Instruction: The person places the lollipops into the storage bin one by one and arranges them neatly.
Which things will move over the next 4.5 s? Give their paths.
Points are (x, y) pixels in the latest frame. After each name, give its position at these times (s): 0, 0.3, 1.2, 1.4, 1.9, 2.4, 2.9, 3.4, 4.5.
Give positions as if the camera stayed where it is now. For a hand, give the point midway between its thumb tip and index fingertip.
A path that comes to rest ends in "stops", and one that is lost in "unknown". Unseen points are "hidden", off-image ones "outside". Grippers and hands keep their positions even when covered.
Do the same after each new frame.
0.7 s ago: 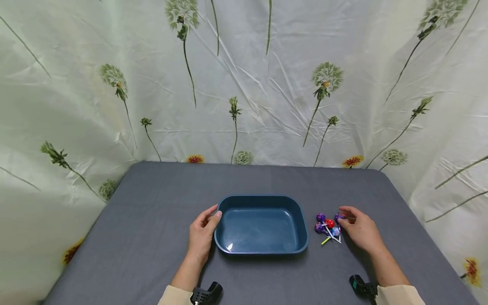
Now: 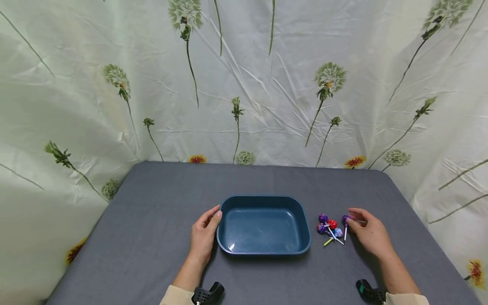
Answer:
purple lollipop with white stick: (346, 222) (348, 219) (322, 210) (306, 209) (259, 213) (237, 220) (232, 221) stops
right hand: (348, 216) (351, 215) (325, 204) (308, 202) (260, 207) (236, 213) (230, 214) stops

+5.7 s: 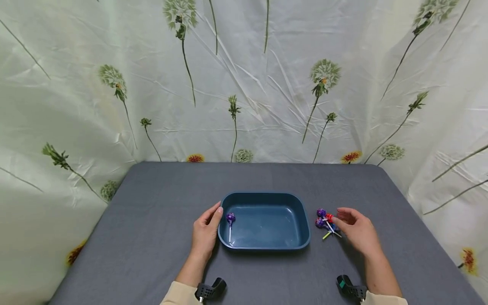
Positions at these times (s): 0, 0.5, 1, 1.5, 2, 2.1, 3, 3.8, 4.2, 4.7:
blue lollipop with yellow stick: (333, 230) (336, 227) (337, 226) (337, 225) (339, 224) (340, 224) (328, 207) (279, 205) (261, 207) (243, 213)
right hand: (335, 214) (337, 223) (337, 223) (338, 222) (342, 221) (344, 220) (332, 202) (281, 199) (261, 202) (241, 209)

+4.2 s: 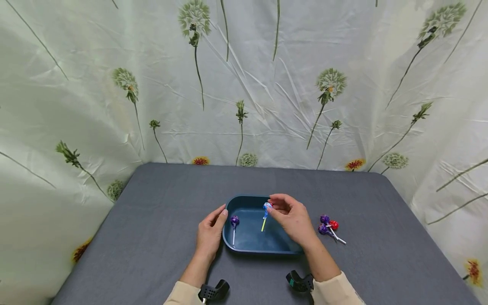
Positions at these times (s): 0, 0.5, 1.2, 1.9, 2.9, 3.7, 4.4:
blue lollipop with yellow stick: (267, 210) (249, 216) (244, 223) stops
right hand: (266, 205) (246, 212) (240, 219) (239, 219) (240, 216) (288, 197) (342, 215)

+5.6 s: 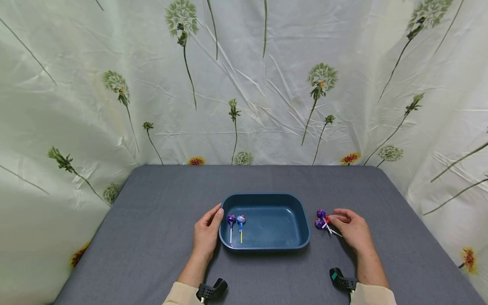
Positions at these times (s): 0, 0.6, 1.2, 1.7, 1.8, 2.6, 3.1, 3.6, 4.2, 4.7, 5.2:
red lollipop with white stick: (328, 220) (329, 219) (319, 207) (285, 206) (279, 207) (256, 213) (249, 217) (250, 220) stops
right hand: (331, 215) (333, 213) (321, 201) (285, 200) (279, 201) (254, 207) (246, 212) (247, 215) stops

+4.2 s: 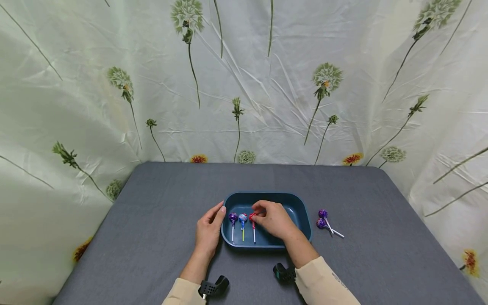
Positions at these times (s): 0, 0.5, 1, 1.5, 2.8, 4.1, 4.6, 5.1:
purple lollipop with white stick: (323, 215) (323, 215) (323, 215) (323, 215) (323, 215) (323, 216) (324, 212) (319, 205)
right hand: (249, 216) (248, 216) (247, 216) (248, 217) (314, 193) (323, 211) (325, 206) (322, 198)

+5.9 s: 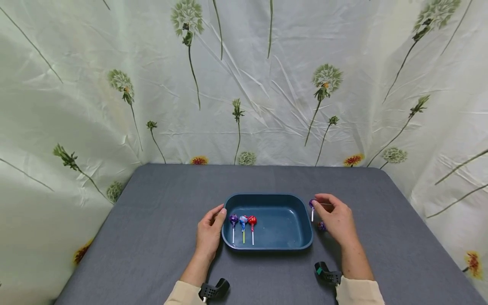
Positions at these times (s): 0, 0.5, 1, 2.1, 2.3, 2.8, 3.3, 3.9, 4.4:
purple lollipop with white stick: (313, 206) (301, 206) (284, 212) (262, 222) stops
right hand: (313, 199) (301, 201) (282, 207) (258, 219) stops

